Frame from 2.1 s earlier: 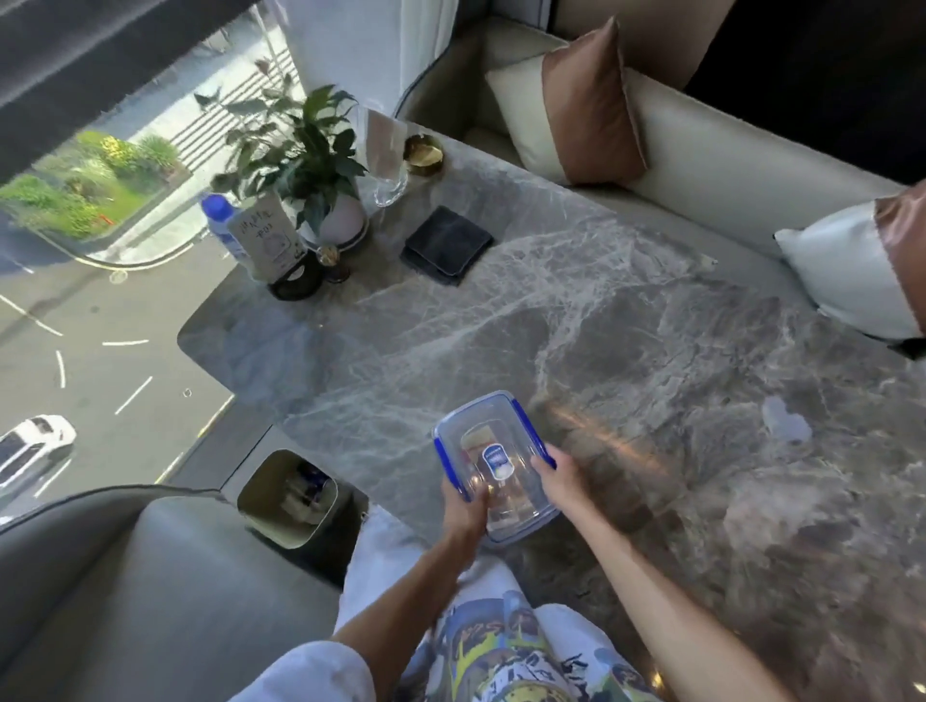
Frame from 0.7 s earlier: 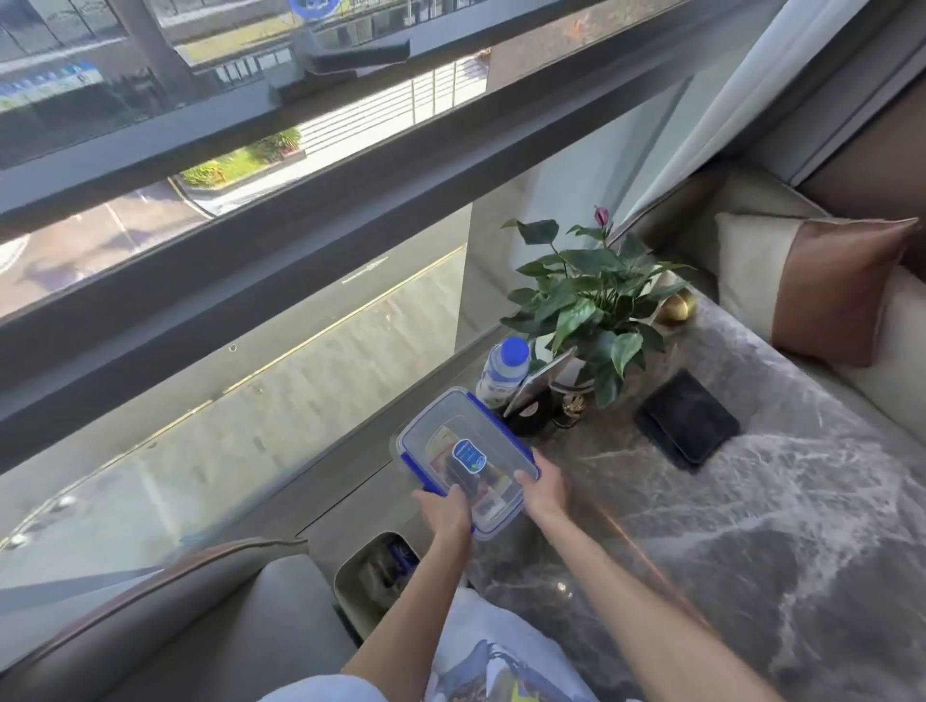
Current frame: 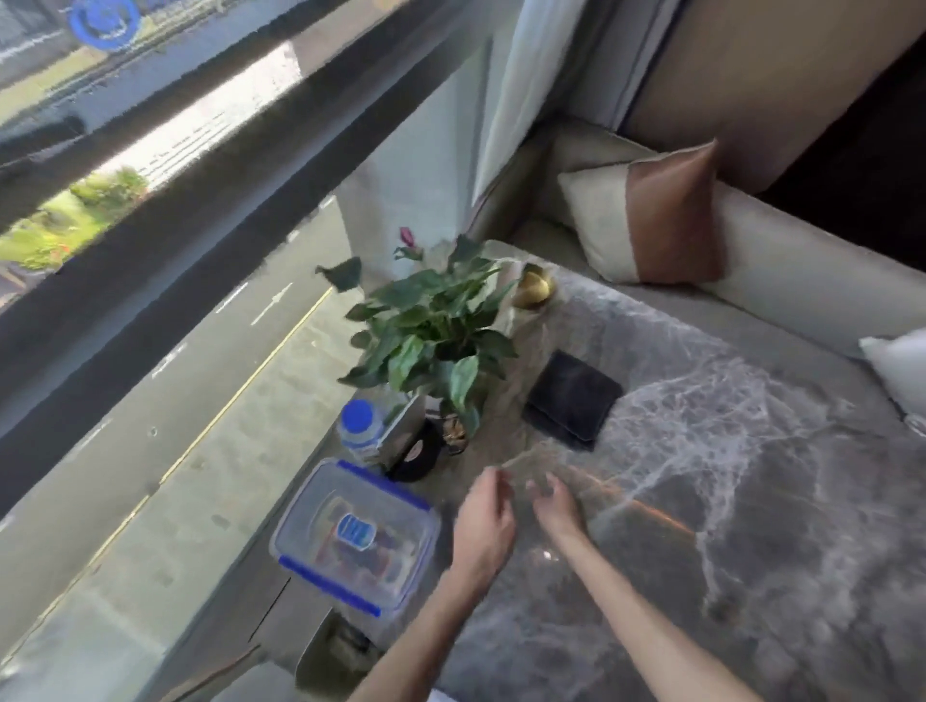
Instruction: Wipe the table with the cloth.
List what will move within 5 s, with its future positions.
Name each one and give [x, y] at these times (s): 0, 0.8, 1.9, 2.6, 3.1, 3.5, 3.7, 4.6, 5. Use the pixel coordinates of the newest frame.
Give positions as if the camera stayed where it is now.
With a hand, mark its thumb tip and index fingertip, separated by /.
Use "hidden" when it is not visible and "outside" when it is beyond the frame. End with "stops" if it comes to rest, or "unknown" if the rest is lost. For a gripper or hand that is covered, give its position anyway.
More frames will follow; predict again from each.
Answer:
dark folded cloth: [573, 400] [578, 399] hidden outside outside outside outside outside outside
left hand: [502, 492]/[510, 482] [558, 398]/[537, 392] unknown
right hand: [528, 484]/[543, 476] [576, 429]/[589, 396] unknown

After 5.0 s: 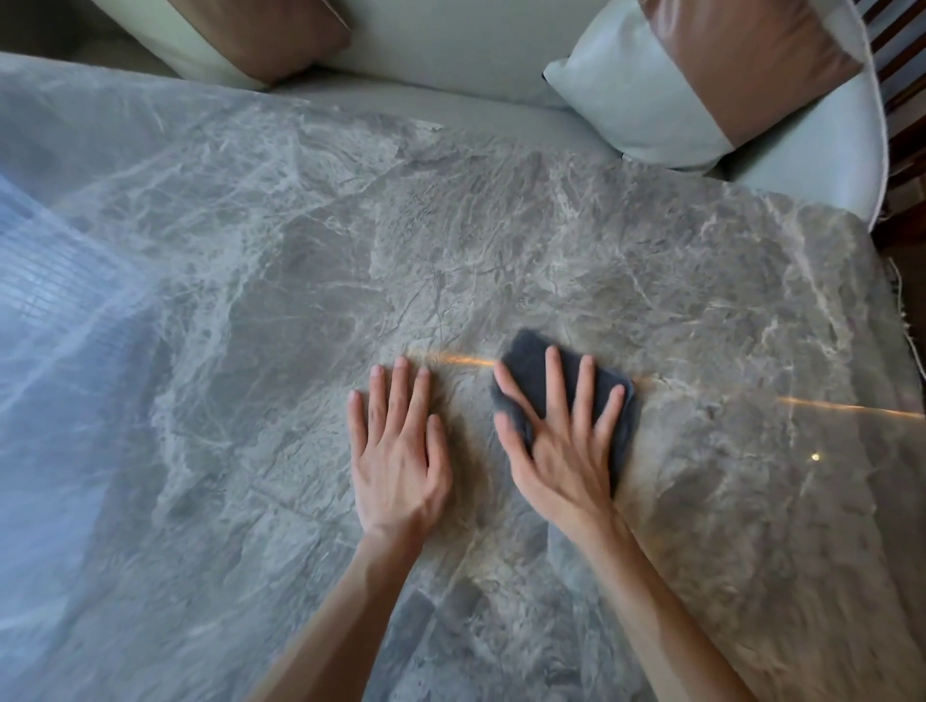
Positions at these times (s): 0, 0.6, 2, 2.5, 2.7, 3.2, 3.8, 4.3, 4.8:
dark folded cloth: [564, 410] [564, 350] [550, 386] [568, 407] [469, 488] [233, 525] outside outside outside
left hand: [429, 418]/[419, 367] [432, 427]/[419, 368] [433, 426]/[421, 366] [433, 417]/[427, 364] [381, 408]/[364, 358] outside outside outside outside
right hand: [507, 416]/[511, 367] [507, 353]/[509, 308] [494, 421]/[478, 365] [506, 419]/[502, 366] [398, 515]/[393, 454] [127, 525]/[157, 465] outside outside outside

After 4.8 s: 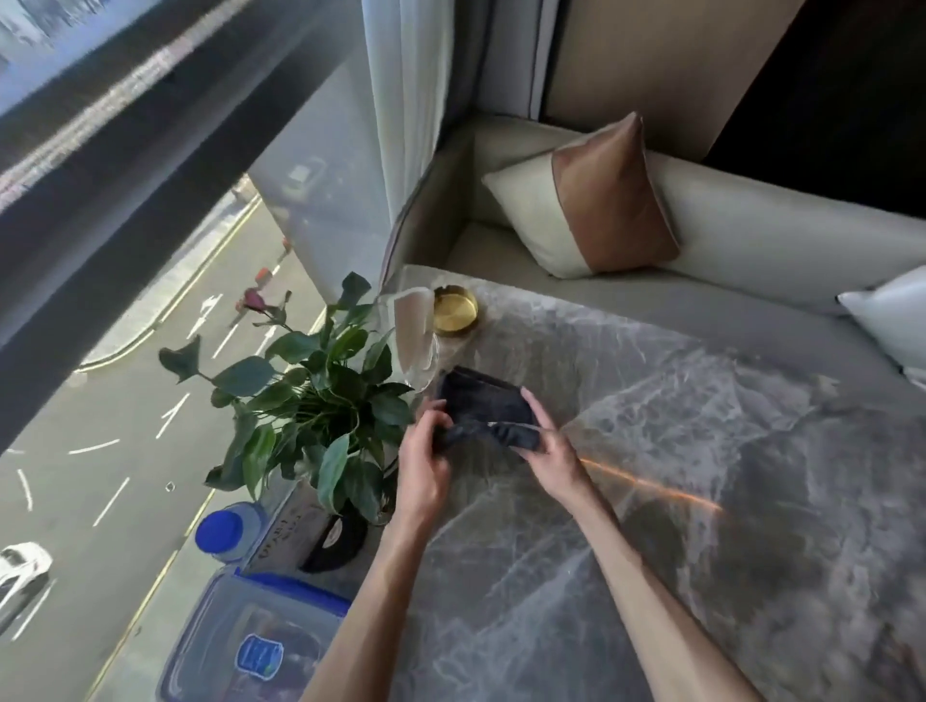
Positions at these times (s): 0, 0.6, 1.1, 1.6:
dark folded cloth: [485, 412] [482, 475] [472, 474] [465, 474]
left hand: [444, 455]/[453, 435] [447, 487]/[426, 470] [441, 491]/[426, 447] [495, 511]/[457, 447]
right hand: [513, 446]/[523, 398] [519, 454]/[529, 438] [503, 454]/[510, 435] [496, 469]/[496, 437]

